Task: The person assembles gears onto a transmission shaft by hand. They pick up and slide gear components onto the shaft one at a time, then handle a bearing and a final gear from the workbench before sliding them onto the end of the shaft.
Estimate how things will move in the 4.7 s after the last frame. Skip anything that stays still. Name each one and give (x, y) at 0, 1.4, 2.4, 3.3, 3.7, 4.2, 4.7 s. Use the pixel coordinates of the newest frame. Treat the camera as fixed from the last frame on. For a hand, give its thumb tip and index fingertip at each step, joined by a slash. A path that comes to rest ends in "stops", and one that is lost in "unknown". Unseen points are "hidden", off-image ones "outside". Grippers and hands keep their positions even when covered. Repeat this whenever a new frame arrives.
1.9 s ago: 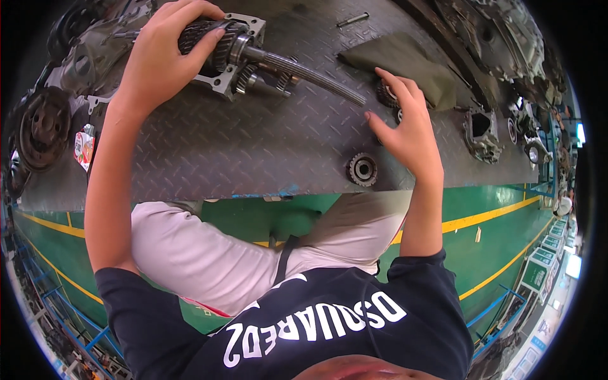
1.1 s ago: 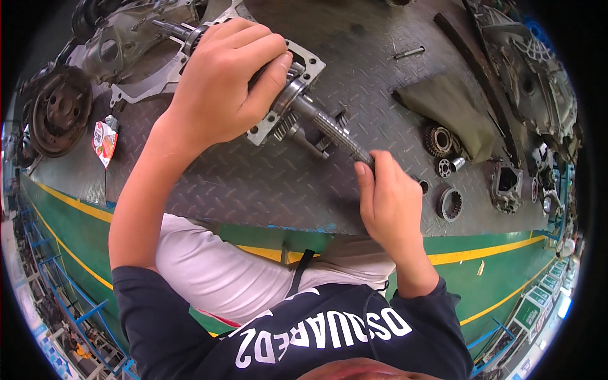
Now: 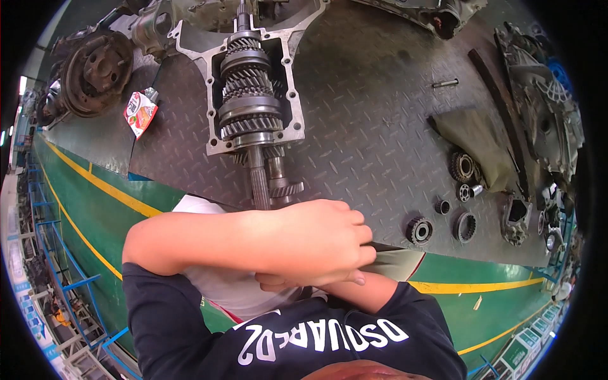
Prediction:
splined transmission shaft with gears in aluminium half-case: (251, 123) (312, 97) (329, 98) (310, 65) (331, 94) stops
left hand: (352, 280)/(352, 256) (370, 216)/(355, 203) (399, 196)/(400, 189) (380, 150)/(387, 142) (306, 71)/(330, 58) (301, 71)/(324, 61) (328, 44)/(349, 35)
right hand: (288, 235)/(280, 254) (436, 232)/(449, 215) (391, 209)/(406, 189) (399, 202)/(392, 194) (400, 195)/(389, 193) (393, 202)/(385, 201) (384, 189)/(383, 193)

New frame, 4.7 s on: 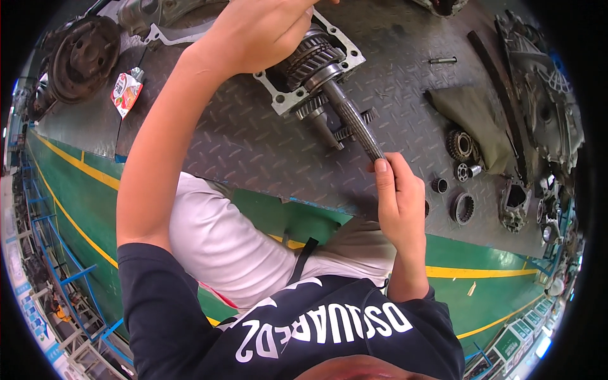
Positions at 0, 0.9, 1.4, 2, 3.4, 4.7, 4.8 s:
left hand: (311, 10)/(334, 1) (317, 26)/outside (306, 19)/outside (297, 17)/outside (281, 74)/(334, 40) (261, 63)/(317, 26) (264, 65)/(319, 29)

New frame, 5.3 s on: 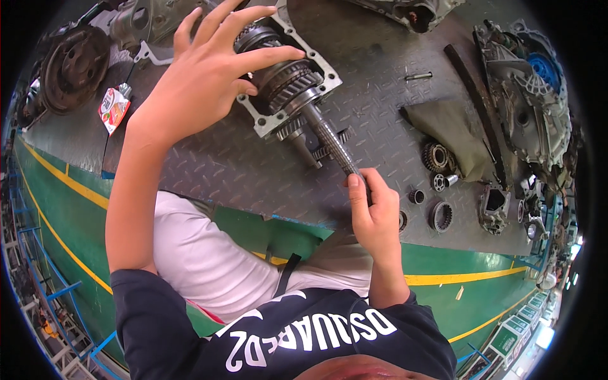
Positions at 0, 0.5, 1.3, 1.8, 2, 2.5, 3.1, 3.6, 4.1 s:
left hand: (243, 88)/(297, 57) (246, 87)/(302, 64) (247, 79)/(281, 32) (237, 46)/(252, 25) (225, 50)/(244, 28) (229, 46)/(238, 23) (243, 49)/(248, 28) (247, 55)/(250, 33) (246, 54)/(249, 33)
right hand: (350, 177)/(351, 181) (346, 179)/(350, 180) (346, 179)/(350, 180) (355, 176)/(356, 180) (348, 177)/(350, 177) (348, 179)/(350, 179) (408, 98)/(402, 74) outside (372, 96)/(367, 70)

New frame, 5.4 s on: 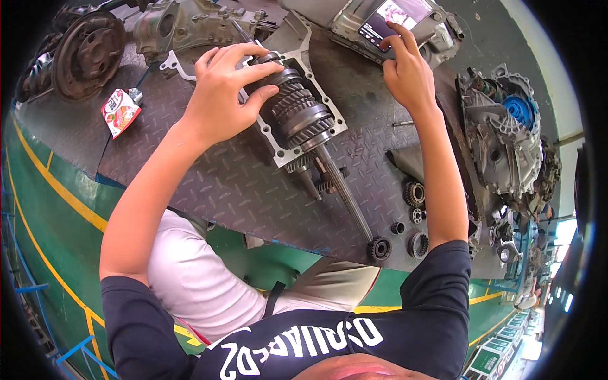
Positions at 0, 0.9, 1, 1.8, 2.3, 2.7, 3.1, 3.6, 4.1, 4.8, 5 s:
left hand: (270, 89)/(278, 69) (263, 88)/(275, 67) (257, 88)/(271, 68) unknown
right hand: (393, 59)/(385, 47) (380, 145)/(369, 137) (385, 120)/(374, 108) (381, 81)/(371, 69) (374, 95)/(362, 83) (392, 65)/(377, 51) (382, 91)/(369, 75) (379, 245)/(389, 224) (372, 260)/(384, 228) (367, 257)/(388, 228) (365, 257)/(389, 230)

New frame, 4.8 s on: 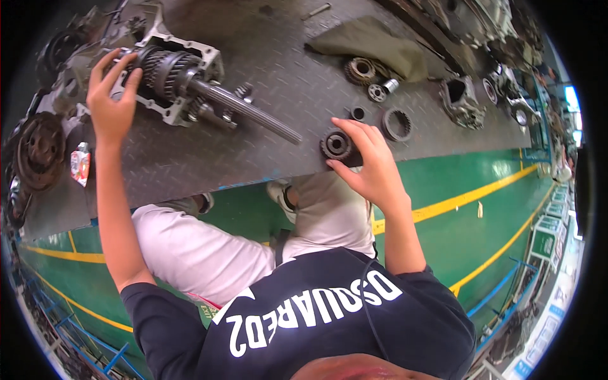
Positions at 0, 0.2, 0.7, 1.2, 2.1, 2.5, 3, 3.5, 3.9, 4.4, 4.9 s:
dark steel toothed gear hub: (335, 144) (336, 147) (329, 144) (336, 142) (326, 136) (316, 137) (309, 130) (307, 125) (305, 121) (310, 121) (315, 122)
left hand: (135, 69)/(133, 53) (139, 65)/(138, 48) (145, 67)/(144, 46) (192, 146)/(202, 127) (235, 152)/(247, 129) (255, 150)/(259, 125) (276, 157)/(257, 130) (361, 142)/(349, 121) (399, 170)/(409, 163) (221, 128)/(210, 121) (192, 151)/(187, 150)
right hand: (337, 162)/(339, 120) (336, 164)/(343, 122) (324, 154)/(343, 126) (328, 153)/(351, 121) (319, 148)/(324, 119) (319, 153)/(308, 127) (315, 143)/(300, 116) (296, 126)/(290, 108) (302, 152)/(297, 119) (308, 143)/(305, 113) (315, 147)/(307, 113)

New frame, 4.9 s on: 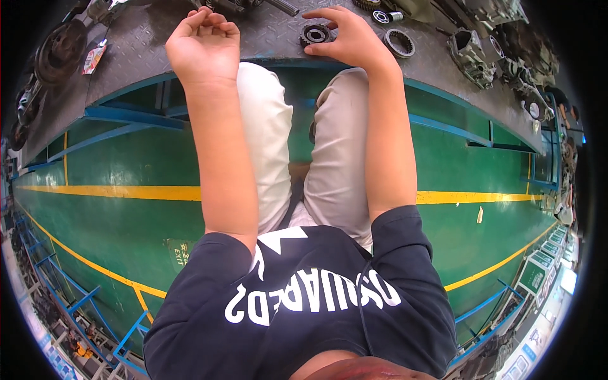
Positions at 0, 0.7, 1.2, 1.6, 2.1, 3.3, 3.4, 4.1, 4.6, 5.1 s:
dark steel toothed gear hub: (315, 36) (320, 23) (316, 27) (315, 24) (315, 29) stops
small dark bearing sleeve: (359, 25) (359, 25) (359, 25) (359, 25) (359, 25) (352, 21) (350, 21) (341, 23) stops
left hand: (194, 19)/(191, 15) (216, 17)/(213, 14) (219, 16)/(221, 11) (218, 16)/(222, 10) (214, 18)/(218, 12) (213, 18)/(217, 11) (213, 18)/(217, 11) (213, 19)/(210, 16) stops
right hand: (310, 47)/(307, 17) (314, 27)/outside (314, 30)/(319, 6) (311, 30)/(318, 6) (354, 5)/outside (344, 20)/(356, 5) (349, 16)/(360, 3) (337, 31)/(335, 15) (340, 32)/(340, 22) (341, 34)/(341, 25)

